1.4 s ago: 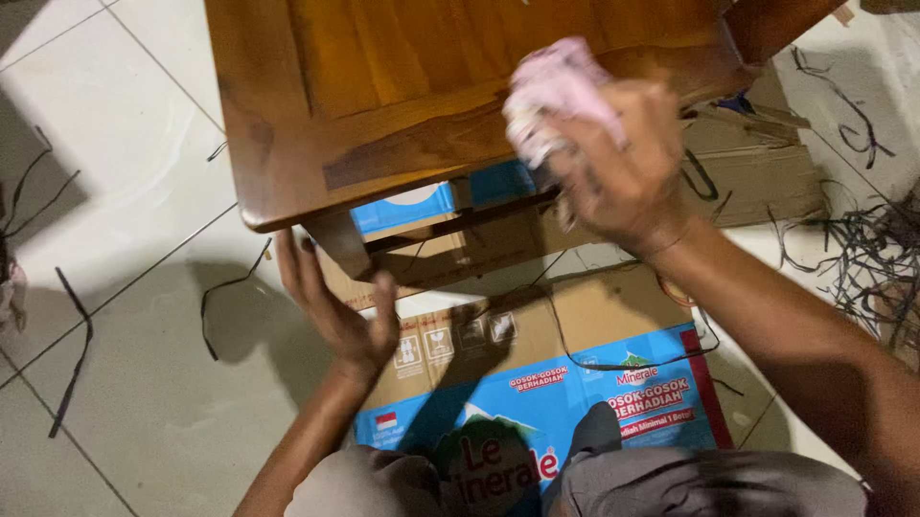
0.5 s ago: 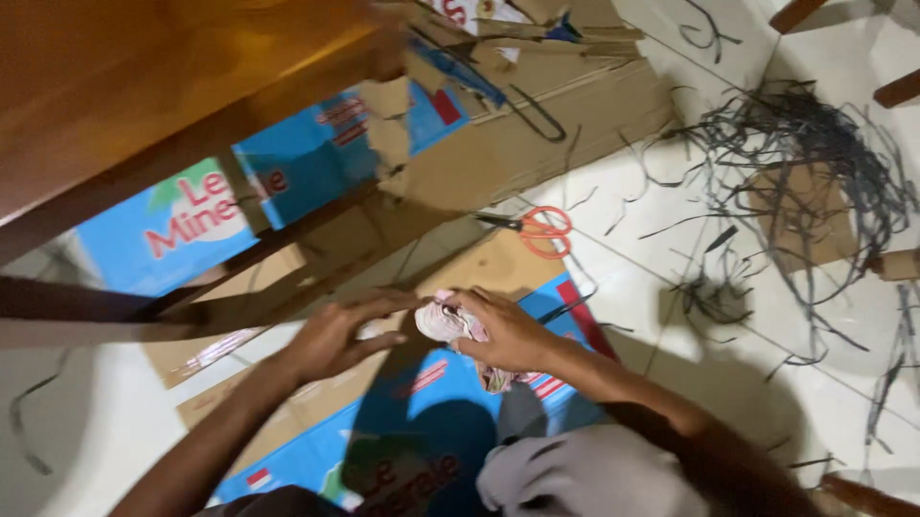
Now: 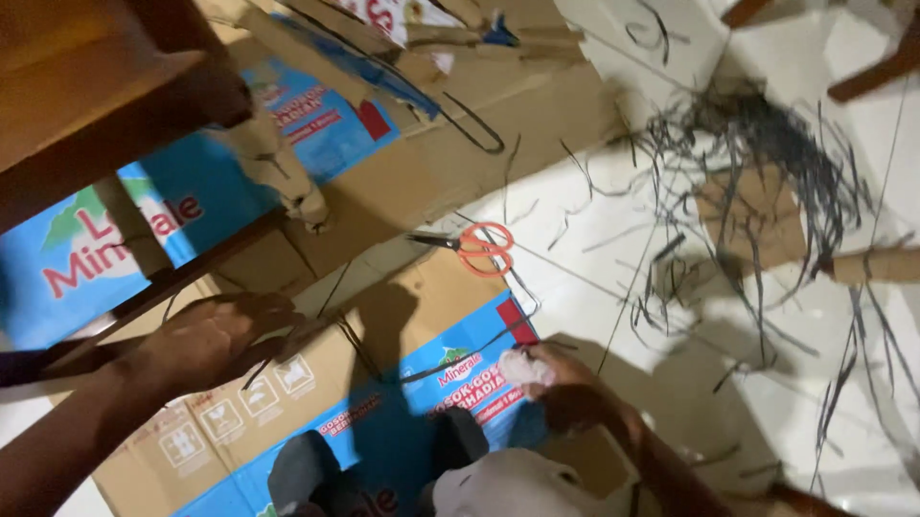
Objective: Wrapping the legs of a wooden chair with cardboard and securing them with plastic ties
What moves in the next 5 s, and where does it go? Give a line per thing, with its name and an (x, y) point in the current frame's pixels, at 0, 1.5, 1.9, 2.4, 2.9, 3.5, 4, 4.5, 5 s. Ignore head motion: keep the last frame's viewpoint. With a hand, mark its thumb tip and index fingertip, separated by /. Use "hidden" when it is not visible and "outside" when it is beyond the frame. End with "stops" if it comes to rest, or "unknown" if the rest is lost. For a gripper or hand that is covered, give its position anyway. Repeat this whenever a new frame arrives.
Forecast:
pink cloth rag: (528, 369) (572, 424) stops
folded brown cardboard strip: (496, 43) (496, 43) (491, 32) (464, 79) (303, 319) (213, 286) (230, 266) (211, 346) (214, 341)
left hand: (282, 347)/(299, 322) (383, 249)/(389, 211) (385, 242)/(390, 203) (385, 238)/(388, 206) (324, 356)/(328, 295) (186, 352)/(163, 332) (239, 342)/(247, 348) (192, 366)/(201, 349) (200, 379)/(197, 330)
right hand: (522, 393)/(518, 357) (475, 116)/(484, 103) (483, 80)/(489, 71) (500, 157)/(500, 141) (376, 339)/(337, 328) (303, 317)/(315, 300) (269, 357)/(277, 332) (264, 337)/(296, 304) (288, 319)/(330, 302)

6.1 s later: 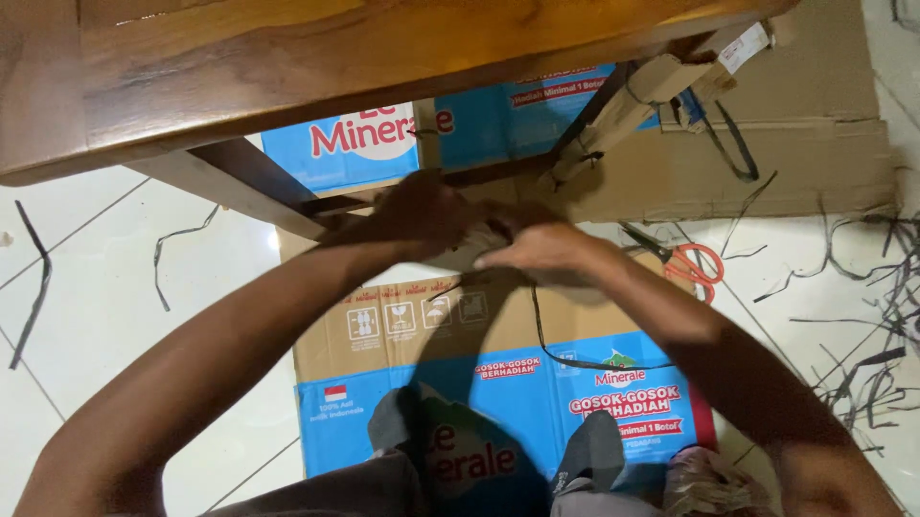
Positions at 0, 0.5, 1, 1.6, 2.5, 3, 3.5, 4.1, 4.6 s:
folded brown cardboard strip: (467, 241) (499, 226) (464, 229) (455, 220) (444, 180) stops
left hand: (458, 229)/(454, 207) (497, 221)/(485, 200) (496, 227)/(494, 224) (402, 239)/(390, 223) (370, 193)/(364, 186) (394, 200)/(383, 171) (395, 204)/(381, 198) (425, 215)/(411, 150) (436, 207)/(417, 172)
right hand: (471, 251)/(489, 229) (502, 232)/(502, 232) (488, 258)/(500, 219) (518, 206)/(527, 200) (496, 171)/(488, 130) (491, 186)/(493, 157) (482, 178)/(492, 149) (502, 193)/(488, 148) (467, 196)/(456, 151)

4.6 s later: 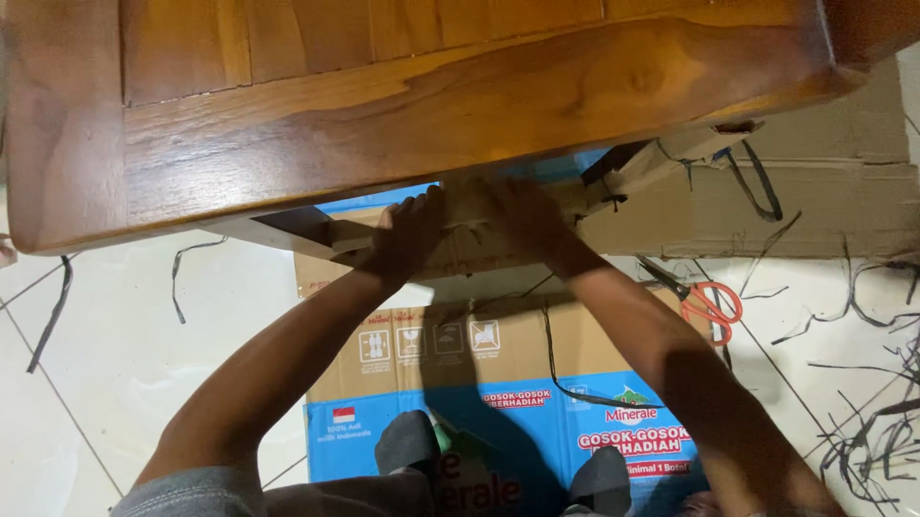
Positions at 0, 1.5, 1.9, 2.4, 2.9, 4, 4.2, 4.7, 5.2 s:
folded brown cardboard strip: (463, 208) (463, 217) (462, 215) (465, 214) (463, 210) (449, 217) (440, 217) (452, 198) (452, 198)
left hand: (452, 235)/(435, 202) (432, 218)/(428, 228) (431, 219)/(426, 229) (438, 226)/(426, 219) (406, 222)/(393, 222) (526, 211)/(534, 191) (553, 230)/(576, 204) (693, 367)/(705, 352) (622, 400)/(634, 383)
right hand: (483, 223)/(474, 179) (469, 223)/(465, 193) (493, 214)/(483, 199) (518, 222)/(497, 196) (515, 220)/(513, 206) (593, 322)/(591, 310) (590, 361)/(592, 347) (719, 440)/(724, 448) (799, 428)/(799, 438)

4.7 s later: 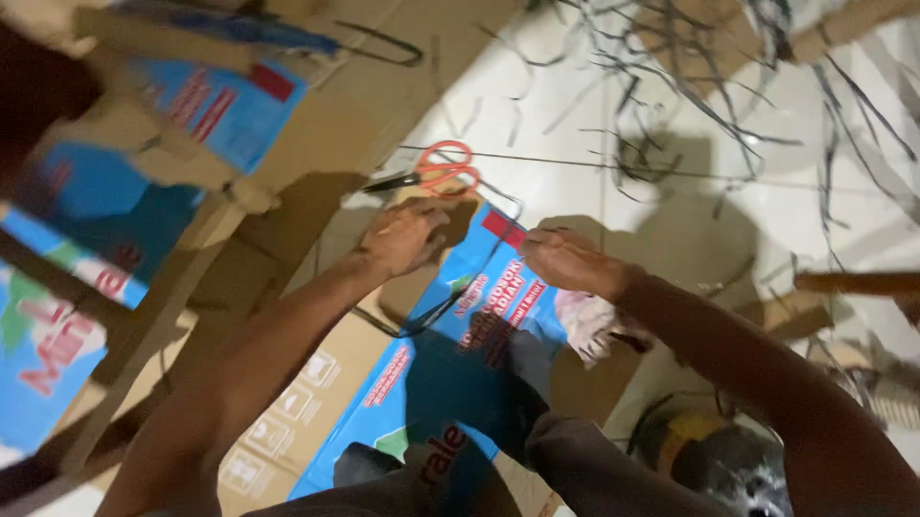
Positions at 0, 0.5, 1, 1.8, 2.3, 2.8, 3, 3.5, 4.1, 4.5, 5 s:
folded brown cardboard strip: (165, 294) (165, 294) (165, 294) (165, 294) (165, 294) (165, 294) (171, 320) (167, 324) (158, 326) (158, 325) (141, 333)
black plastic tie: hidden (585, 93) (588, 94) (391, 266) (309, 300) (269, 278) (258, 246) (236, 252) (206, 244) (207, 245) (216, 248)
left hand: (450, 237)/(451, 217) (441, 307)/(444, 283) (408, 297)/(421, 275) (390, 260)/(402, 267) (311, 294)/(311, 296) (251, 273)/(242, 264) (228, 244)/(185, 215) (204, 241)/(199, 236) (184, 217)/(184, 216) (174, 208)/(179, 213) (170, 223)/(175, 212)
right hand: (522, 261)/(532, 262) (566, 195)/(575, 199) (553, 144)/(551, 144) (392, 268)/(376, 258) (325, 288)/(329, 289) (295, 273)/(315, 275) (290, 257)/(298, 261) (257, 244)/(260, 247) (211, 236)/(228, 239) (211, 248)/(231, 248) (218, 234)/(234, 225)

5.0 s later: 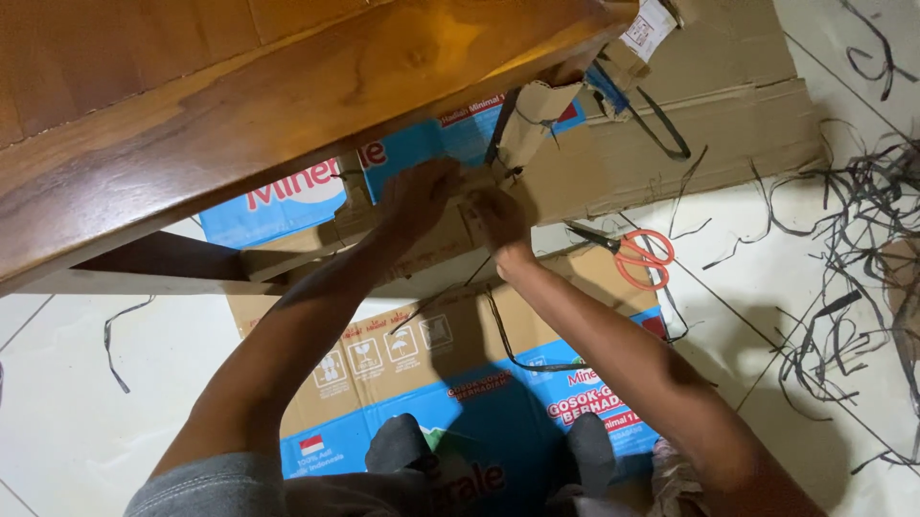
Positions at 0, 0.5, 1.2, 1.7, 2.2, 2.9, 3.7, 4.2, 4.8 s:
left hand: (461, 168)/(458, 158) (465, 175)/(465, 172) (461, 186)/(468, 180) (475, 185)/(475, 175) (471, 187)/(472, 179) (471, 169)/(479, 167) (466, 182)/(475, 179) (471, 178)/(470, 173) (473, 181)/(478, 170)
right hand: (466, 192)/(470, 190) (463, 203)/(467, 201) (476, 214)/(482, 217) (482, 228)/(477, 220) (481, 187)/(485, 188) (463, 189)/(466, 182) (490, 194)/(491, 192) (474, 191)/(476, 193) (481, 200)/(487, 200)

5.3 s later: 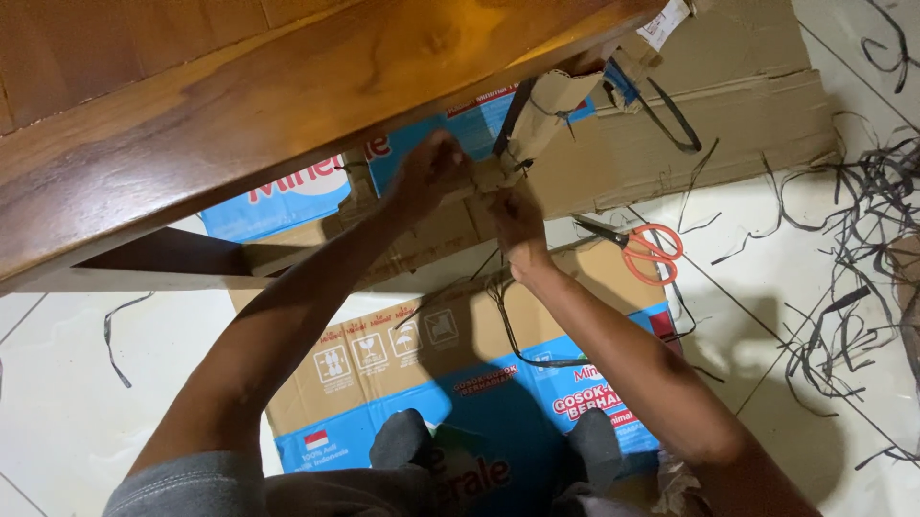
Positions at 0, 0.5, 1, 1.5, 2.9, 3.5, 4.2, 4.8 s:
black plastic tie: (482, 194) (480, 200) (479, 198) (480, 202) (466, 184) stops
left hand: (460, 153)/(456, 152) (470, 165)/(462, 138) (472, 148)/(473, 149) (464, 151)/(459, 135) (463, 171)/(463, 168) (463, 174)/(464, 177) (468, 178)/(461, 178) (465, 179)/(464, 167)
right hand: (488, 195)/(489, 196) (488, 210)/(481, 203) (491, 219)/(476, 206) (494, 210)/(486, 207) (469, 179)/(472, 172) (466, 184)/(469, 176) (463, 185)/(471, 184) (461, 185)/(471, 189)

